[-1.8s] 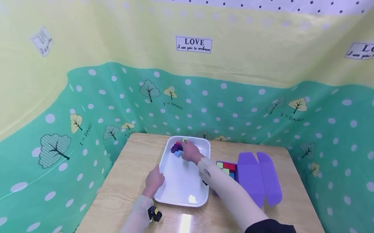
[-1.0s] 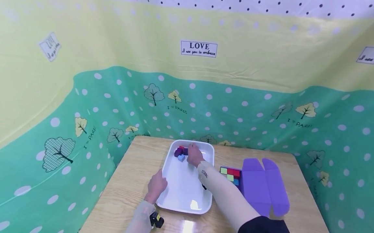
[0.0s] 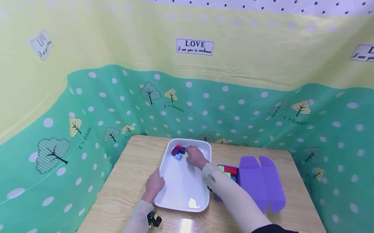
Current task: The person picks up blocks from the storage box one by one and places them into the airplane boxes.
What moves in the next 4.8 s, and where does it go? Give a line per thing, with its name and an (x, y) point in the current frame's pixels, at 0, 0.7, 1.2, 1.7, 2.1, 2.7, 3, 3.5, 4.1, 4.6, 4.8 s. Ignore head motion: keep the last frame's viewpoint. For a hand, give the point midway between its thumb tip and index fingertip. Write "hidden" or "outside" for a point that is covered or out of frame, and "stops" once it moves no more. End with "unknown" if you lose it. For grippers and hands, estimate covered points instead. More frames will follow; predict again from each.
light green block: (186, 155) (223, 159) (236, 170) (235, 175) (235, 175) (234, 175) (233, 175) hidden hidden (234, 176) (234, 176)
dark blue block: hidden (195, 151) (195, 151) (195, 151) (195, 151) (195, 151) (195, 151) (195, 151) (193, 155) (192, 158) (191, 159)
right hand: (185, 157) (220, 162) (233, 172) (232, 177) (232, 178) (231, 179) (229, 178) (195, 166) (188, 154) (190, 159) (190, 159)

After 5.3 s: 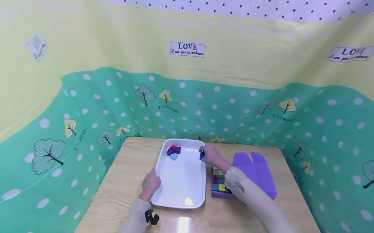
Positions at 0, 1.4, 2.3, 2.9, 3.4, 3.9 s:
dark blue block: (202, 155) (216, 177) (215, 177) (215, 178) hidden hidden
right hand: (199, 157) (214, 179) (212, 180) (213, 181) (202, 172) (173, 160)

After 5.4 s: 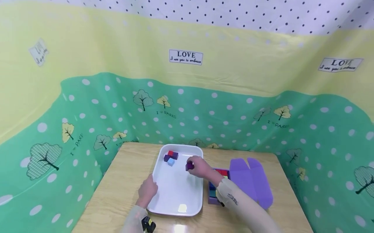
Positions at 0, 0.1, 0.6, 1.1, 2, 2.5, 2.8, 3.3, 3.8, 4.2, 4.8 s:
dark purple block: (189, 166) (194, 166) (214, 171) (221, 177) (220, 181) stops
right hand: (186, 170) (191, 170) (210, 175) (218, 180) (217, 185) (217, 186) (216, 186) (209, 179) (179, 164) (165, 168) (166, 169)

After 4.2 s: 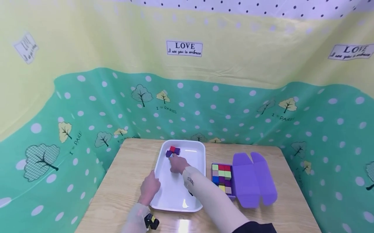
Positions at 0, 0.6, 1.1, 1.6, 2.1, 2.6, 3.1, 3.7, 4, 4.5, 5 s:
light blue block: (172, 157) (175, 159) (177, 161) (197, 160) (223, 168) (229, 176) (229, 178) stops
right hand: (167, 165) (168, 165) (174, 162) (193, 161) (219, 170) (226, 179) (227, 181) stops

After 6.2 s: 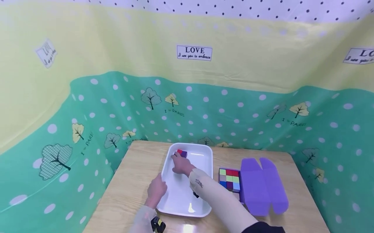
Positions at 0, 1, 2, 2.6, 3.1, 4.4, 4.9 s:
dark purple block: (175, 154) hidden (213, 169) (229, 183) (224, 188) stops
right hand: (170, 164) (171, 167) (211, 173) (225, 187) (222, 192) stops

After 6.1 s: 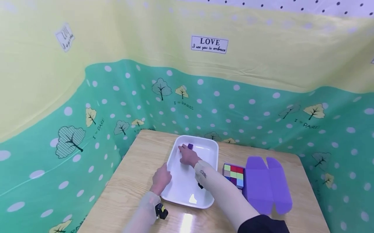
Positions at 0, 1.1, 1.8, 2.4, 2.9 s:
red block: hidden (184, 154) (217, 161) (240, 177) (237, 184)
right hand: (177, 154) (182, 157) (214, 164) (235, 178) (233, 187)

